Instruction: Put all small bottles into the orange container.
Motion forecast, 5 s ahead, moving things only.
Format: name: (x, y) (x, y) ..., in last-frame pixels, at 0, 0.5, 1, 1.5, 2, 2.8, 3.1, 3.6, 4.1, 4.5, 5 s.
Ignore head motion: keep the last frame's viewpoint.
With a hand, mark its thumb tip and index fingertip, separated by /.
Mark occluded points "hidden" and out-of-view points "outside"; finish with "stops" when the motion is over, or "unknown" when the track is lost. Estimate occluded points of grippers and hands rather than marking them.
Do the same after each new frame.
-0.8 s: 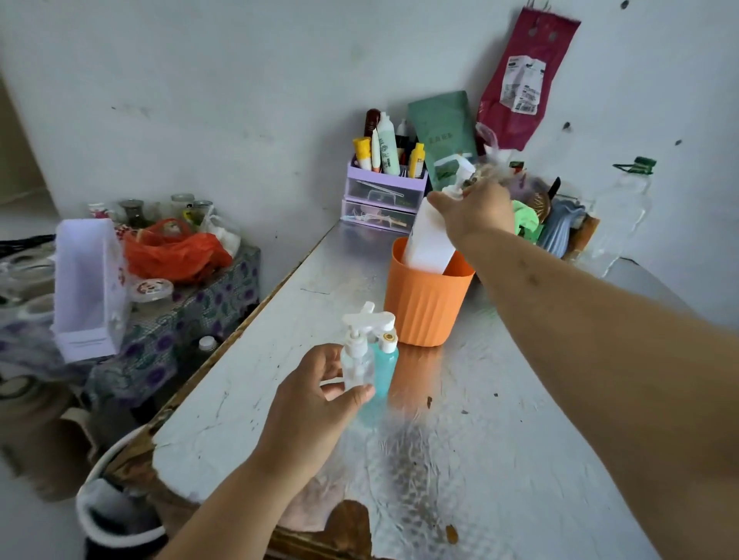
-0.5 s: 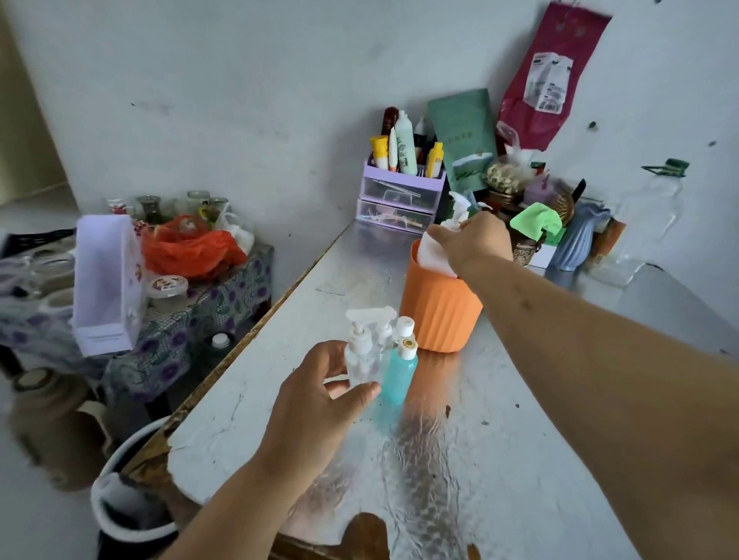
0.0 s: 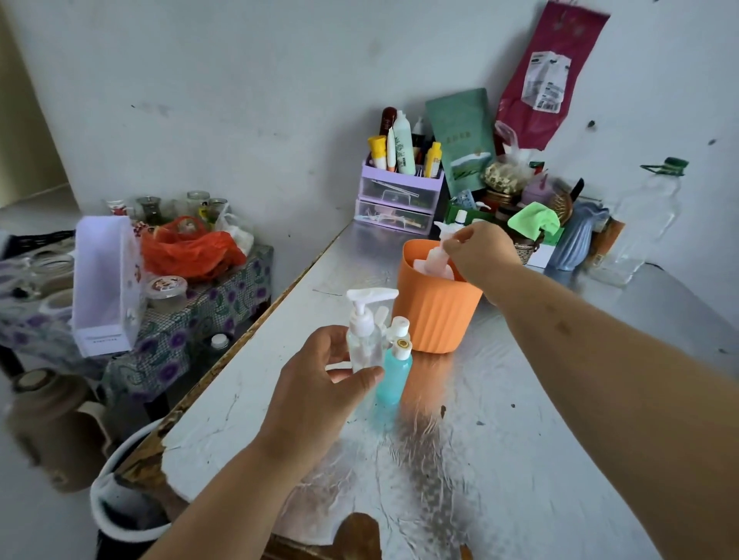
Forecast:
small clear pump bottle: (365, 342) (418, 271) (465, 261) (483, 250) (461, 275) (512, 296) stops
small clear pump bottle: (368, 364) (368, 364) (368, 364) (368, 364) (368, 364) (370, 359) (433, 240) (476, 256) (466, 273) (491, 287) (543, 317)
small blue bottle: (394, 374) (394, 374) (394, 374) (394, 374) (394, 374) (394, 374) (394, 374) (394, 374) (394, 374) (394, 374) (436, 342)
left hand: (385, 365)/(362, 337) (434, 306)/(408, 276) (468, 291)/(438, 253) (357, 285)/(349, 277) (356, 318)/(357, 307) (320, 360)/(329, 348) (322, 357)/(329, 344) (430, 272)/(431, 247) (418, 273)/(421, 269) (413, 272)/(422, 266) (417, 286)/(423, 280)
right hand: (448, 239)/(451, 247) (457, 186)/(436, 229) (478, 192)/(473, 199) (497, 202)/(496, 219) (454, 262)/(461, 272) (378, 317)/(361, 305) (480, 192)/(474, 187) (511, 213)/(504, 212) (484, 268)/(472, 270) (435, 275)/(437, 281) (440, 319)/(446, 313)

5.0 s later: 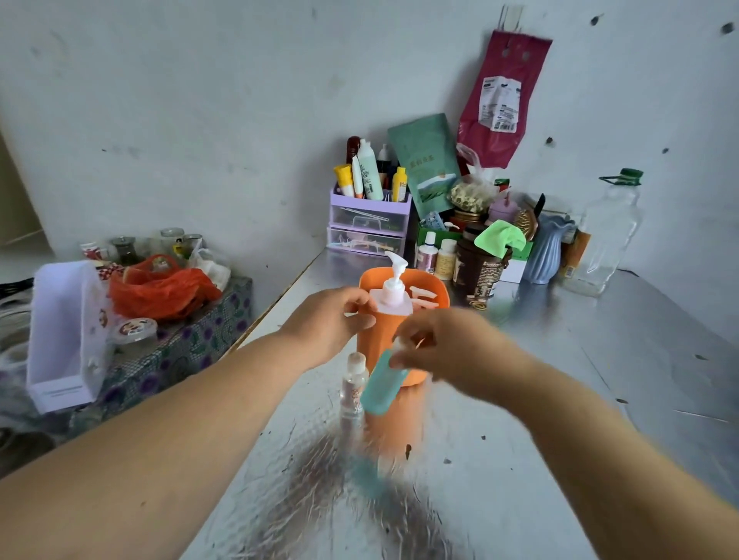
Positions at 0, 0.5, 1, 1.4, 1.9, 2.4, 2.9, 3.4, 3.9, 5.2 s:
small blue bottle: (385, 382) (453, 308) (463, 354) (473, 401) stops
small clear bottle with white cap: (353, 388) (353, 388) (353, 388) (353, 388) (383, 412) (560, 303) (532, 370) (507, 370) (510, 371) (487, 369)
orange ribbed container: (395, 333) (425, 363) (441, 374) (443, 357) (442, 351) (443, 377) (450, 382) (449, 381) (450, 380) (455, 379)
left hand: (372, 319)/(378, 313) (392, 333)/(395, 332) (406, 338)/(412, 334) (365, 310)/(384, 306) (392, 293)/(378, 314) (397, 358)/(410, 345) (409, 386)/(410, 350) (410, 385)/(401, 346) (413, 379)/(400, 345) (414, 380)/(413, 352)
right hand: (388, 358)/(395, 349) (456, 277)/(472, 281) (457, 334)/(483, 340) (364, 379)/(364, 349) (394, 381)/(384, 368) (571, 274)/(571, 267) (522, 334)/(524, 324) (510, 344)/(502, 328) (512, 336)/(506, 321) (508, 308)/(491, 309)

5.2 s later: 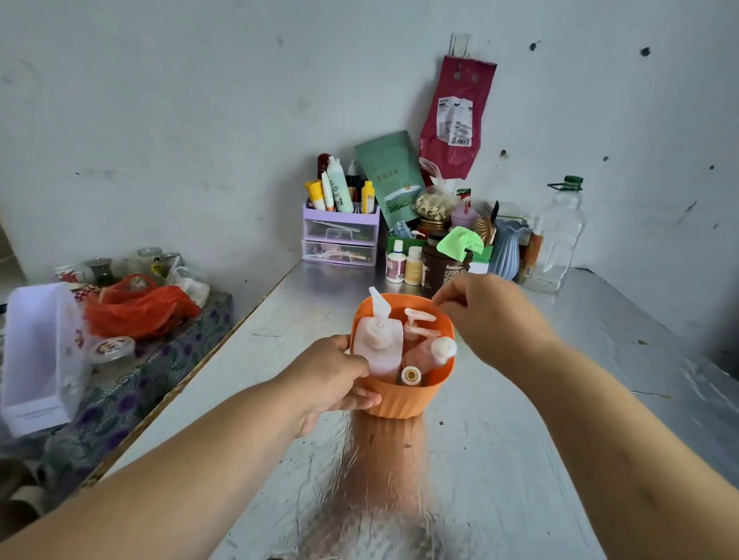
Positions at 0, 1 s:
small clear bottle with white cap: (428, 354) (400, 323)
left hand: (367, 369)/(369, 346) (364, 347)/(366, 345)
right hand: (443, 300)/(431, 302) (402, 326)/(393, 304)

